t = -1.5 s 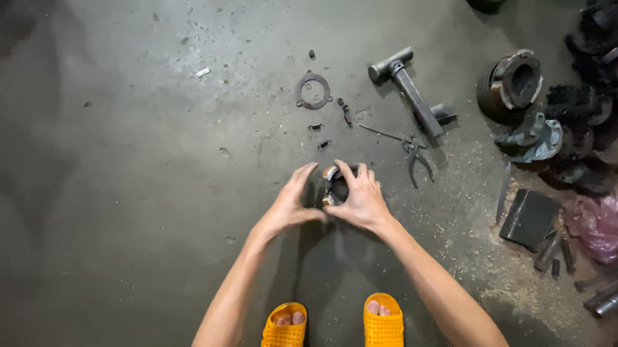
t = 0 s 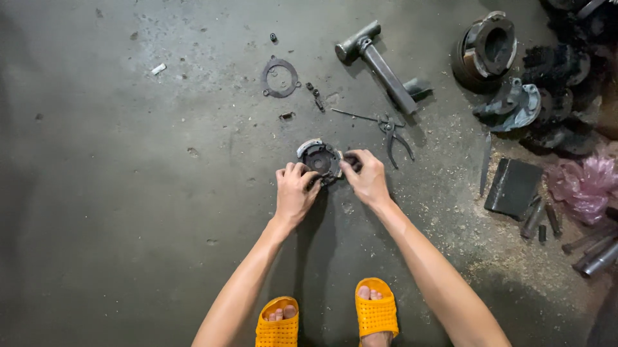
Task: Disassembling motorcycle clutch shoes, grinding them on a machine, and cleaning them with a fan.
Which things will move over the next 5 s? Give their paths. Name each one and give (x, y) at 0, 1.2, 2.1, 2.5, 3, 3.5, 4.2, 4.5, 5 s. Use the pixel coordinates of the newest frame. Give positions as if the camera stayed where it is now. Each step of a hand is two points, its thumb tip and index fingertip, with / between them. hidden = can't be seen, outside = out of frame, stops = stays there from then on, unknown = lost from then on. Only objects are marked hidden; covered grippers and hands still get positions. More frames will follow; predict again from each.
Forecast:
round clutch shoe assembly: (320, 162) (311, 150) (312, 150) (312, 154) (300, 143) (302, 146) (302, 147) (308, 164) (308, 178)
thin metal rod: (363, 117) (363, 117) (363, 117) (363, 117) (363, 117) (363, 117) (363, 117) (354, 110) (318, 173)
small black spring: (287, 116) (324, 155) (319, 164) hidden hidden hidden hidden hidden hidden
small black spring: (320, 104) (320, 104) (320, 104) (320, 104) (319, 112) (309, 162) hidden hidden hidden
left hand: (319, 182)/(317, 178) (306, 159)/(304, 148) (316, 168)/(312, 163) (326, 171)/(294, 135) (300, 165)/(293, 132) (309, 170)/(308, 165) (309, 177)/(289, 125) (306, 192)/(300, 138) (303, 187)/(281, 160)
right hand: (340, 165)/(344, 158) (324, 163)/(325, 147) (326, 153)/(335, 140) (336, 141)/(338, 146) (319, 122)/(321, 111) (326, 160)/(320, 155) (354, 128)/(358, 112) (365, 112)/(368, 101) (337, 179)/(337, 176)

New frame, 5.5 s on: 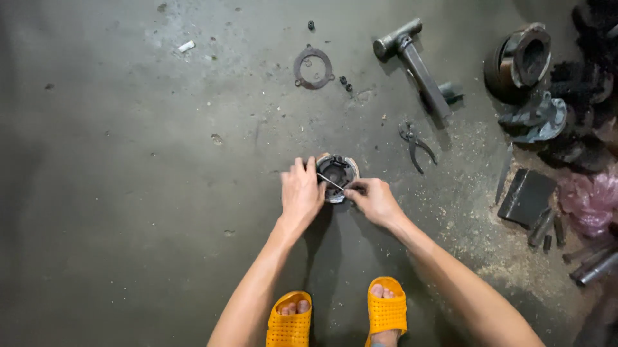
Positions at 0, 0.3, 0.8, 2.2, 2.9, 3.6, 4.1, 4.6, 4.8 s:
round clutch shoe assembly: (334, 177) (335, 177) (333, 175) (336, 182) (340, 159) (339, 161) (340, 163) (337, 175) (336, 176)
thin metal rod: (337, 186) (336, 185) (324, 177) hidden (353, 149) (341, 160) (335, 155) (359, 150) (371, 148)
left hand: (324, 186)/(313, 159) (324, 184)/(314, 167) (323, 178)/(314, 167) (321, 173)/(315, 161) (337, 184)/(318, 156) (327, 165)/(319, 149) (327, 163)/(322, 148) (328, 162)/(321, 151) (329, 163)/(323, 153)
right hand: (347, 195)/(347, 191) (344, 193)/(342, 195) (341, 188)/(339, 191) (325, 152)/(329, 154) (360, 162)/(361, 162) (346, 179)/(342, 178) (342, 178)/(338, 181) (335, 156)/(334, 158) (329, 146)/(328, 151)

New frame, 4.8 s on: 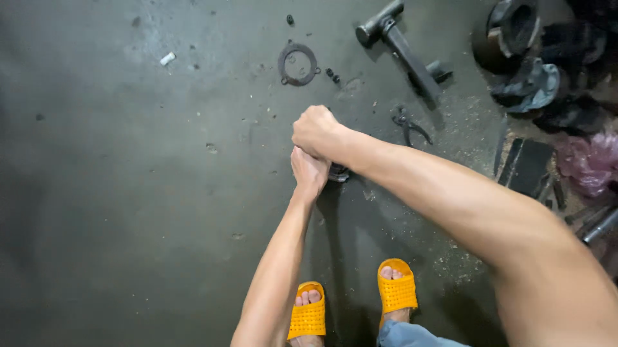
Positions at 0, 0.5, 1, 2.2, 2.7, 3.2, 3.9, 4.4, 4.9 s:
round clutch shoe assembly: (337, 169) (347, 158) (336, 146) (339, 147) (340, 158) (325, 138) stops
metal pliers: (408, 127) (408, 127) (408, 127) (408, 127) (408, 127) (412, 131) (380, 162) (357, 135) (381, 118)
thin metal rod: (363, 149) (386, 138) (354, 145) (336, 152) (361, 154) (390, 155) stops
left hand: (328, 157)/(322, 148) (338, 187)/(349, 135) (325, 154)/(307, 131) (328, 147)/(319, 137) (326, 141)/(320, 136) (312, 132)/(305, 123) (337, 155)/(310, 115) (339, 155)/(309, 116) (320, 171)/(327, 119)
right hand: (326, 142)/(326, 146) (393, 141)/(394, 141) (364, 143)/(363, 142) (344, 160)/(341, 160) (326, 130)/(330, 133) (409, 143)/(421, 122) (369, 166)/(365, 154) (350, 125)/(344, 132) (371, 106)/(360, 107)

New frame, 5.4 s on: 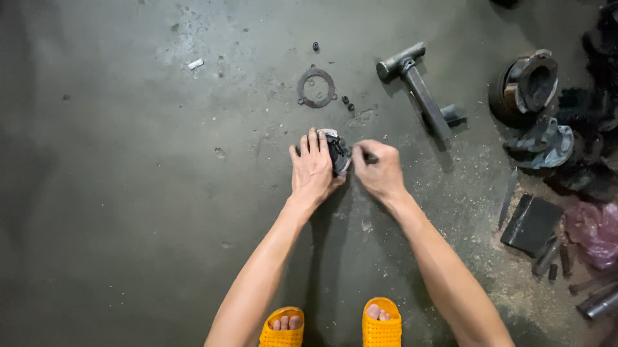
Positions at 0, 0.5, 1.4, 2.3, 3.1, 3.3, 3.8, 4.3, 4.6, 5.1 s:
flat metal ring plate with three tabs: (316, 88) (316, 88) (316, 88) (308, 90) (328, 154) (323, 159) (326, 154) stops
metal pliers: (365, 156) (370, 145) (405, 137) (411, 154) stops
left hand: (340, 177)/(320, 133) (324, 183)/(328, 131) (341, 174)/(317, 132) (324, 182)/(312, 137) (306, 154)/(305, 147) (306, 161)/(306, 157) (306, 159)/(303, 161) (311, 157)/(306, 150) (312, 157)/(305, 154) (313, 157)/(304, 160)
right hand: (357, 145)/(348, 145) (372, 134)/(358, 132) (391, 150)/(404, 155) (319, 84)/(323, 68) (345, 154)/(348, 149) (337, 174)/(337, 167) (343, 159)/(342, 157) (344, 153)/(352, 154) (342, 150)/(355, 145) (342, 155)/(352, 150)

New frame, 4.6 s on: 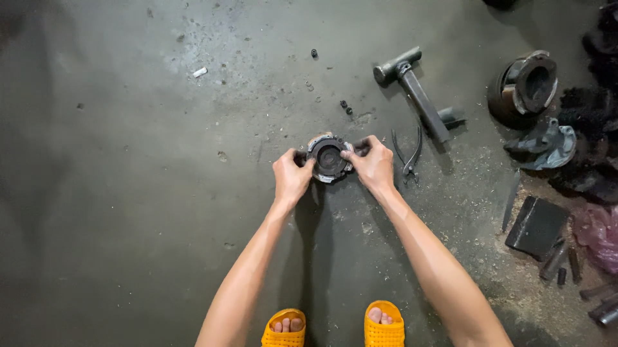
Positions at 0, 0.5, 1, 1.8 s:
metal pliers: (408, 160) (408, 160) (412, 151) (466, 160)
left hand: (313, 161)/(307, 159) (315, 161)/(306, 164) (300, 139)/(300, 137) (313, 101)/(311, 96)
right hand: (343, 154)/(355, 149) (343, 159)/(353, 154) (392, 163)/(396, 158) (460, 155)/(461, 149)

